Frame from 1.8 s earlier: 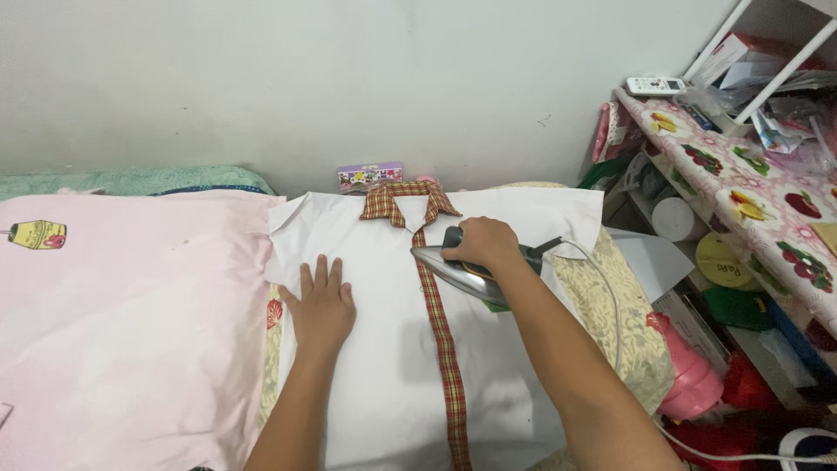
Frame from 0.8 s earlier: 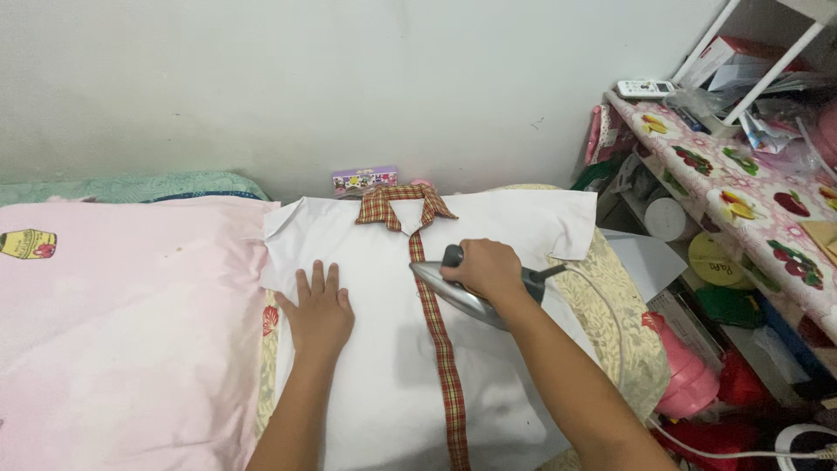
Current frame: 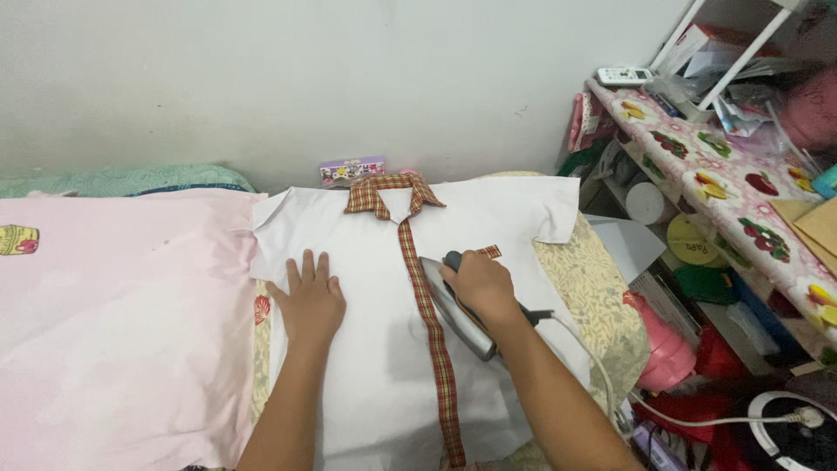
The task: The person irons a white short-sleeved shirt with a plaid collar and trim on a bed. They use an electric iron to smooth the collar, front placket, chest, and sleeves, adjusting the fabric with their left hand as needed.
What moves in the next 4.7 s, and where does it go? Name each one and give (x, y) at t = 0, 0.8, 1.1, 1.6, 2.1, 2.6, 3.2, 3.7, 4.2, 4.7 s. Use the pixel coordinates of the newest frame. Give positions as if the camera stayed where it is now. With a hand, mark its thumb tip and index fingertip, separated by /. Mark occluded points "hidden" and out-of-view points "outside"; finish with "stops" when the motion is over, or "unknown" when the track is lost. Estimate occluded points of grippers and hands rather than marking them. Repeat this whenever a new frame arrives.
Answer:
dark electric iron: (464, 307) (440, 260) (452, 285) (455, 286) (445, 256) (496, 265) (542, 301) (510, 257) (513, 262) (529, 273)
left hand: (332, 279)/(320, 254) (331, 279)/(319, 255) (330, 277)/(320, 257) (416, 273)/(406, 285) (411, 277)/(407, 285) stops
right hand: (442, 270)/(466, 275) (422, 226)/(439, 227) (431, 248)/(455, 249) (436, 250)/(462, 250) (426, 227)/(447, 225) (482, 233)/(504, 234) (523, 265)/(546, 266) (494, 229)/(516, 227) (499, 232)/(521, 234) (504, 247)/(531, 243)

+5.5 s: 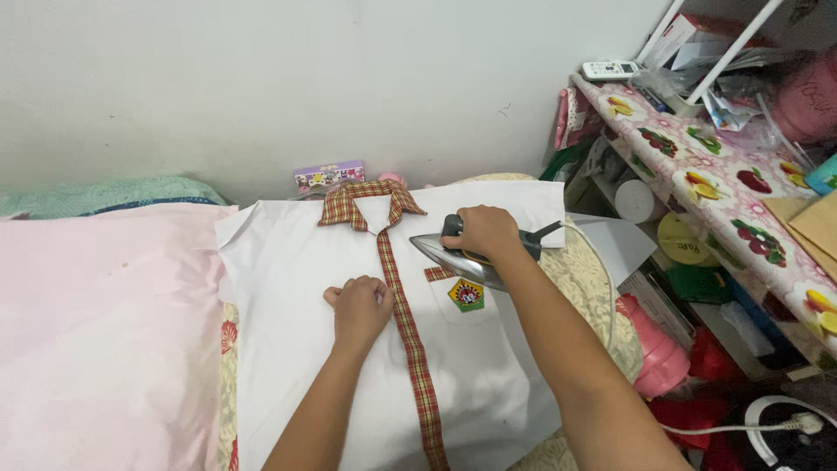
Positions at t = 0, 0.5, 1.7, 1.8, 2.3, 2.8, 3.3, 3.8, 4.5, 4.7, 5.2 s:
dark electric iron: (473, 255) (509, 273) (544, 302) (548, 306) (561, 328) (519, 342) (483, 350) (531, 343) (504, 352) (482, 355) (425, 347)
white shirt with plaid trim: (403, 326) (403, 326) (403, 326) (403, 326) (403, 326) (408, 335) (404, 349) stops
left hand: (390, 290)/(384, 302) (390, 292)/(385, 301) (373, 307)/(364, 295) (357, 318)/(343, 298) (296, 350)/(249, 336) (246, 351)/(241, 370) (265, 359)/(245, 357) (390, 381)/(395, 345) (395, 428)/(407, 404) (382, 402)/(383, 394) (286, 335)/(261, 307)
right hand: (444, 247)/(467, 231) (477, 261)/(504, 244) (516, 278)/(546, 269) (520, 284)/(545, 272) (533, 323)/(554, 304) (491, 343)/(509, 318) (452, 353)/(469, 325) (504, 335)/(527, 311) (473, 346)/(497, 325) (445, 347)/(472, 323) (391, 342)/(413, 318)

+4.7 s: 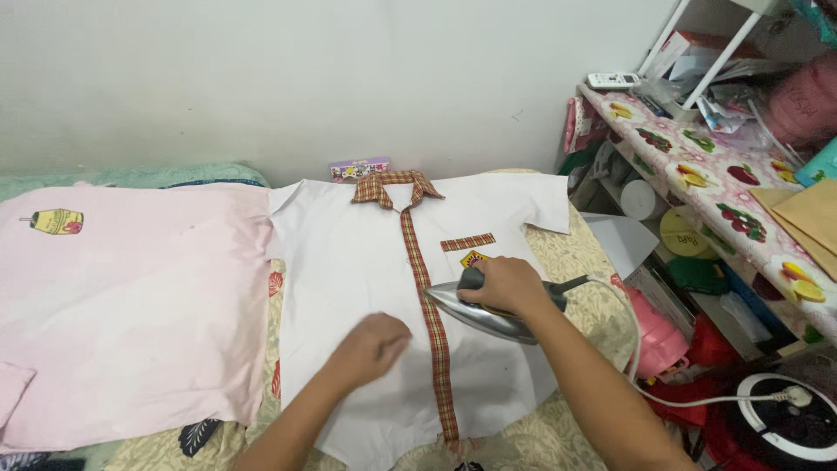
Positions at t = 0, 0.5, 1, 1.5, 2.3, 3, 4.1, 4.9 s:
dark electric iron: (492, 307) (442, 299) (399, 274) (392, 247) (365, 264) (363, 228) (370, 256) (365, 291)
white shirt with plaid trim: (422, 305) (422, 305) (422, 305) (422, 294) (420, 289) (414, 285) (416, 298) (422, 306)
left hand: (405, 342)/(405, 338) (323, 291)/(303, 268) (311, 272)/(282, 255) (307, 236)/(275, 232) (260, 233)/(239, 231) (228, 242)/(205, 242) (292, 291)/(295, 304) (294, 308)/(301, 313)
right hand: (460, 299)/(483, 283) (414, 292)/(433, 276) (371, 270)/(396, 255) (363, 238)/(386, 221) (337, 256)/(361, 243) (340, 206)/(362, 195) (347, 230)/(366, 225) (334, 285)/(356, 265)

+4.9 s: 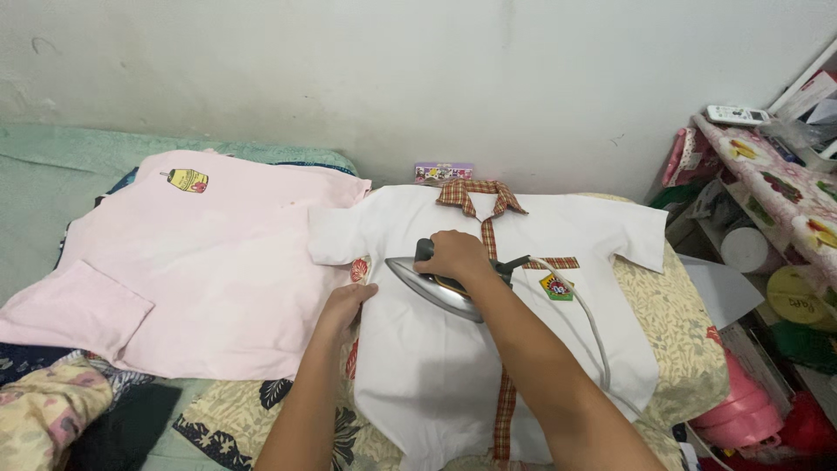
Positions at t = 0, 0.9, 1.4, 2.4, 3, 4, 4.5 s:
dark electric iron: (445, 284) (433, 293) (435, 290) (434, 258) (435, 274) (425, 251) (426, 265)
left hand: (375, 287)/(379, 294) (363, 261)/(360, 276) (370, 248)/(365, 256) (368, 249)/(366, 252) (370, 250)/(367, 254) (370, 312)/(368, 318) (366, 320)/(364, 324)
right hand: (418, 273)/(439, 258) (413, 292)/(427, 270) (415, 289)/(430, 273) (413, 255)/(429, 238) (417, 274)/(430, 259) (406, 248)/(422, 231) (403, 265)/(417, 247)

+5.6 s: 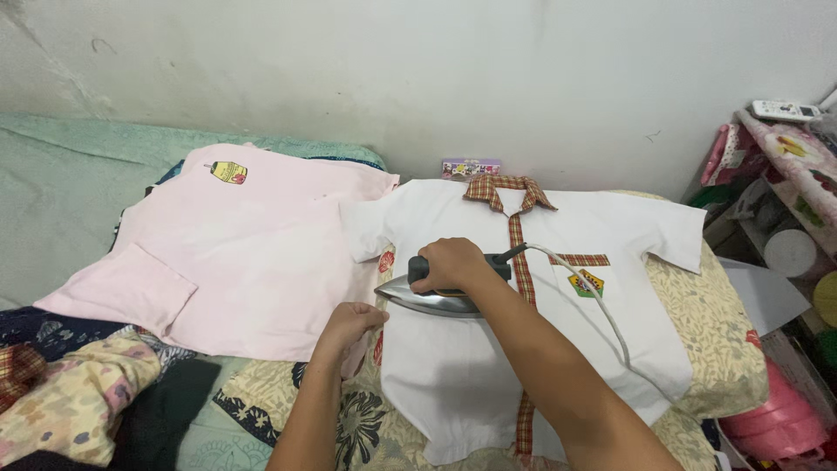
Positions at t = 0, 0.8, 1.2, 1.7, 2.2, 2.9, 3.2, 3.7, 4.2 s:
dark electric iron: (438, 292) (438, 280) (437, 263) (436, 250) (449, 281) (468, 272) (481, 276) (469, 262) (454, 236)
left hand: (385, 317)/(381, 322) (387, 327)/(386, 330) (389, 327)/(388, 329) (388, 331)/(384, 335) (376, 298)/(379, 301) (417, 246)/(414, 235) (416, 246)/(411, 231) (414, 240)/(408, 227) (406, 238)/(404, 224)
right hand: (420, 292)/(434, 273) (416, 279)/(434, 260) (415, 259)/(434, 241) (415, 244)/(434, 229) (424, 279)/(441, 262) (454, 234)/(471, 244) (459, 241)/(476, 256) (447, 219)/(459, 235) (439, 191)/(445, 207)

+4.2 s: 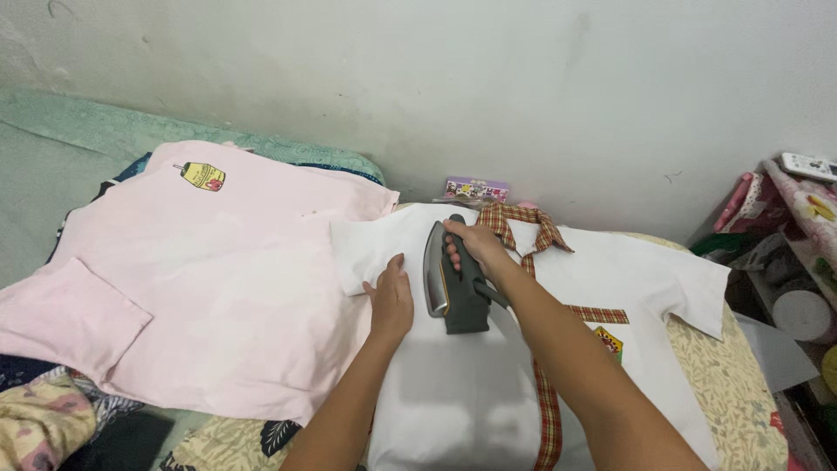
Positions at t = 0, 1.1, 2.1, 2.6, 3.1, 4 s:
dark electric iron: (456, 276) (455, 240) (460, 278) (464, 308) (472, 343) (483, 320)
left hand: (403, 275)/(401, 256) (407, 279)/(402, 258) (407, 283)/(400, 261) (410, 284)/(408, 259) (412, 285)/(408, 258) (426, 290)/(424, 263)
right hand: (445, 223)/(449, 241) (456, 187)/(457, 200) (455, 226)/(459, 243) (457, 251)/(461, 270) (462, 281)/(466, 302) (480, 264)/(483, 283)

